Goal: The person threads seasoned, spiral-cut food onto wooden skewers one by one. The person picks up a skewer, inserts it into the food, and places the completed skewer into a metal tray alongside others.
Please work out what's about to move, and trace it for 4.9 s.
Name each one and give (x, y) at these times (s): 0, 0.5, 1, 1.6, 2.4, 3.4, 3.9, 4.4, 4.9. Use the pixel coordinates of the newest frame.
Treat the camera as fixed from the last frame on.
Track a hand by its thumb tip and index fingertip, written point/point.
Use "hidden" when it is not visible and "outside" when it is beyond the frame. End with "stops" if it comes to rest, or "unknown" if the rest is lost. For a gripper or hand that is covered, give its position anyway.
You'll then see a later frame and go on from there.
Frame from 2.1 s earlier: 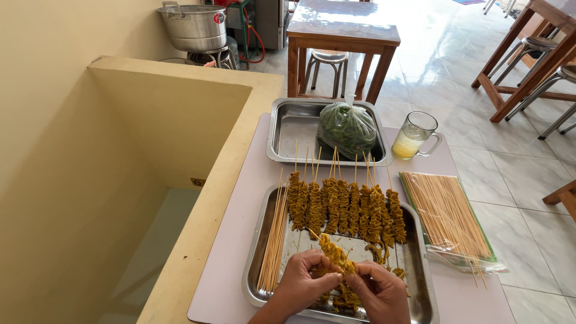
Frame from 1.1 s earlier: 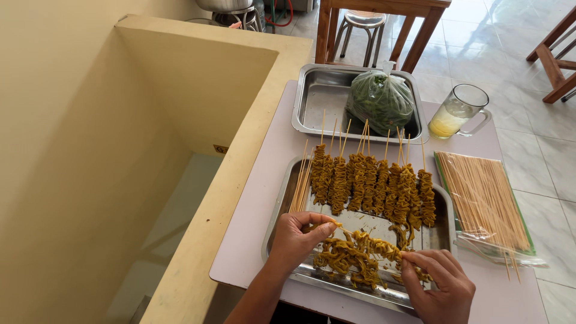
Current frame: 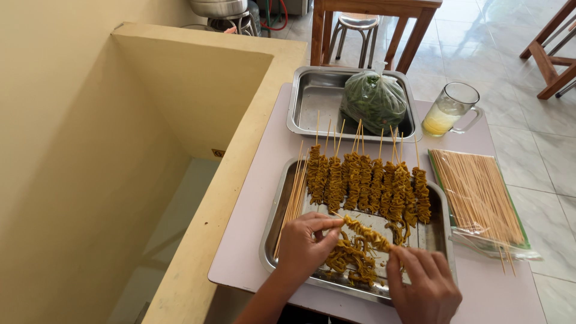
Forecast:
wooden skewer with seasoned food: (369, 235) (380, 242) (374, 252) (371, 261) (380, 259) (379, 263) (375, 264) (377, 263) (371, 261)
left hand: (338, 229)/(343, 222) (333, 236)/(337, 226) (331, 248)/(339, 241) (359, 259)/(361, 248) (345, 258)/(352, 235) (350, 261)/(352, 259) (356, 271)/(361, 260) (344, 261)/(353, 236) (340, 259)/(340, 231)
right hand: (394, 252)/(398, 247) (410, 247)/(411, 240) (403, 255)/(401, 250) (378, 259)/(364, 245) (372, 258)/(385, 250) (363, 263)/(373, 253) (362, 266)/(365, 258) (363, 263)/(371, 254) (365, 260)/(377, 256)

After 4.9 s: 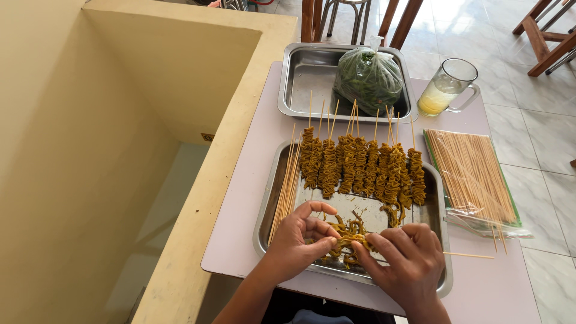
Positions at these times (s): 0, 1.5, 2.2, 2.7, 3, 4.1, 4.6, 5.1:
wooden skewer with seasoned food: (364, 243) (367, 239) (336, 222) (338, 222) (338, 216) (347, 217) (344, 220) (344, 222)
left hand: (333, 243)/(333, 215) (344, 243)/(349, 231) (308, 208)/(312, 198) (313, 209)/(317, 199) (316, 205)/(317, 188) (329, 208)/(329, 193) (329, 209)/(330, 192) (344, 216)/(340, 187)
right hand: (358, 242)/(370, 237) (351, 240)/(357, 235) (363, 249)/(362, 239) (362, 245)/(360, 236) (363, 245)/(359, 237) (371, 246)/(364, 240) (367, 248)/(358, 244) (362, 249)/(359, 239)

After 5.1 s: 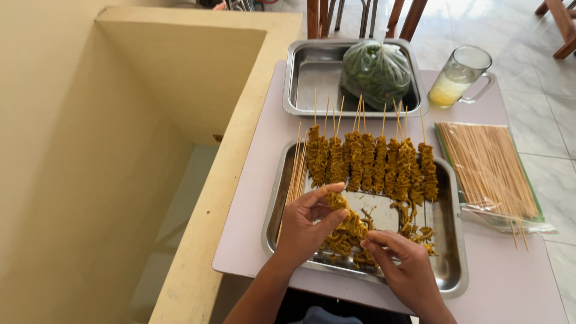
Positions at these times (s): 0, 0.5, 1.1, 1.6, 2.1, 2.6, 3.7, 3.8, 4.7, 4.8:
wooden skewer with seasoned food: (350, 219) (393, 200) (393, 203) (392, 207) (390, 207) (390, 208) (386, 209) (386, 209) (371, 218) (370, 217)
looped strip of seasoned food: hidden hidden (338, 211) (325, 202) (332, 203) (320, 198) stops
left hand: (349, 213)/(344, 183) (325, 218)/(332, 211) (338, 209)/(345, 196) (336, 231)/(327, 221) (335, 213)/(332, 213) (346, 225)/(346, 213) (343, 232)/(345, 223) (338, 248)/(344, 239) (347, 228)/(349, 221) (346, 231)/(349, 222)
right hand: (370, 247)/(367, 235) (411, 234)/(410, 224) (413, 237)/(410, 226) (411, 241)/(409, 229) (410, 241)/(408, 230) (410, 241)/(407, 231) (406, 242)/(403, 231) (406, 242)/(404, 231) (396, 244)/(391, 234) (390, 245)/(387, 234)

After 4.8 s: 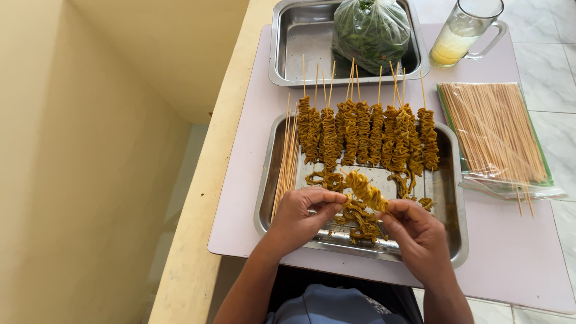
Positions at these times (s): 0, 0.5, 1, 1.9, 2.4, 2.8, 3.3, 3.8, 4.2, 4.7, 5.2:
wooden skewer with seasoned food: (367, 193) (344, 198) (359, 185) (396, 147) (393, 150) (392, 150) (375, 163) (380, 158) (381, 157) stops
thin strip of seasoned food: hidden hidden hidden hidden hidden hidden hidden hidden (362, 205) (365, 177) (367, 182)
left hand: (340, 209)/(344, 200) (340, 216)/(337, 204) (334, 215)/(347, 201) (355, 190)/(369, 173) (349, 213)/(362, 201) (350, 211)/(355, 206) (353, 185)/(354, 159) (348, 200)/(360, 201) (359, 205)/(359, 201) (358, 182)/(357, 174) (362, 184)/(367, 178)
right hand: (388, 220)/(385, 208) (355, 225)/(356, 209) (356, 216)/(354, 207) (385, 181)/(385, 172) (421, 169)/(417, 158) (412, 164)/(412, 160) (385, 181)/(383, 177) (383, 184)/(387, 175) stops

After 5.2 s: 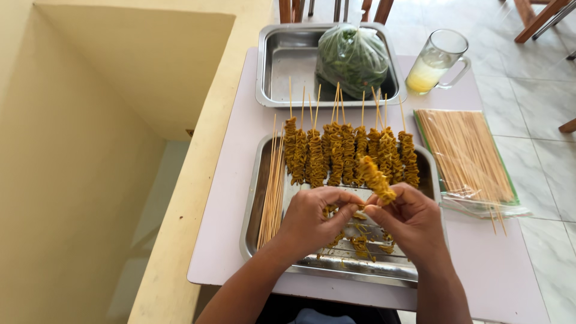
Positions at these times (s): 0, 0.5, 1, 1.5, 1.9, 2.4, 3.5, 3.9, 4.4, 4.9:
wooden skewer with seasoned food: (376, 180) (362, 189) (371, 188) (375, 186) (377, 183) (365, 185) (363, 186) (360, 187) (362, 187) (369, 187)
thin strip of seasoned food: (359, 206) (353, 203) (355, 207) (357, 206) (354, 206) (352, 197) (320, 172) (320, 172) (329, 176) (326, 178)
left hand: (355, 209)/(360, 202) (355, 208)/(355, 202) (356, 208)/(352, 204) (360, 215)/(358, 206) (358, 215)/(354, 209) (348, 203)/(347, 198) (314, 177)/(314, 167) (314, 176)/(312, 166) (326, 184)/(324, 173) (323, 180)/(324, 166)
right hand: (370, 210)/(375, 202) (362, 213)/(367, 209) (366, 213)/(370, 208) (366, 208)/(373, 205) (371, 206)/(374, 200) (372, 210)/(373, 201) (406, 197)/(402, 184) (401, 198)/(398, 187) (399, 200)/(395, 188) (412, 197)/(409, 186)

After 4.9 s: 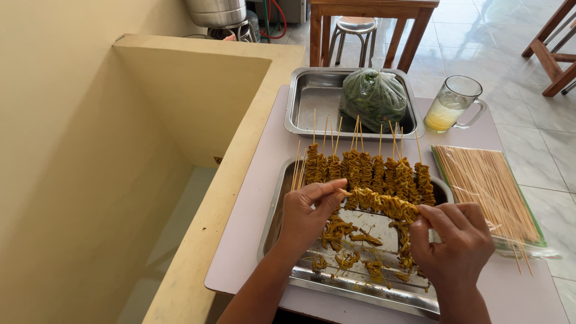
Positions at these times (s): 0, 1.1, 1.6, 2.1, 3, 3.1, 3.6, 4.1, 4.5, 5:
wooden skewer with seasoned food: (384, 204) (390, 216) (389, 217) (381, 224) (396, 243) (395, 241) (386, 239) (385, 237) (391, 240) (397, 242)
thin strip of seasoned food: (346, 193) (354, 211) (360, 216) (368, 217) (380, 243) (378, 241) (373, 238) (373, 235) (374, 238) (376, 244)
left hand: (343, 196)/(344, 183) (347, 209)/(348, 199) (353, 219)/(355, 207) (363, 222)/(362, 212) (374, 243)/(383, 211) (369, 244)/(381, 210) (362, 237)/(373, 202) (364, 238)/(376, 219) (367, 240)/(371, 232) (372, 245)/(375, 237)
right hand: (424, 216)/(421, 206) (433, 220)/(426, 215) (426, 221)/(416, 215) (407, 231)/(392, 203) (385, 243)/(384, 228) (386, 240)/(388, 225) (388, 235)/(390, 230) (384, 232)/(387, 229) (383, 237)/(385, 230) (379, 240)/(380, 230)

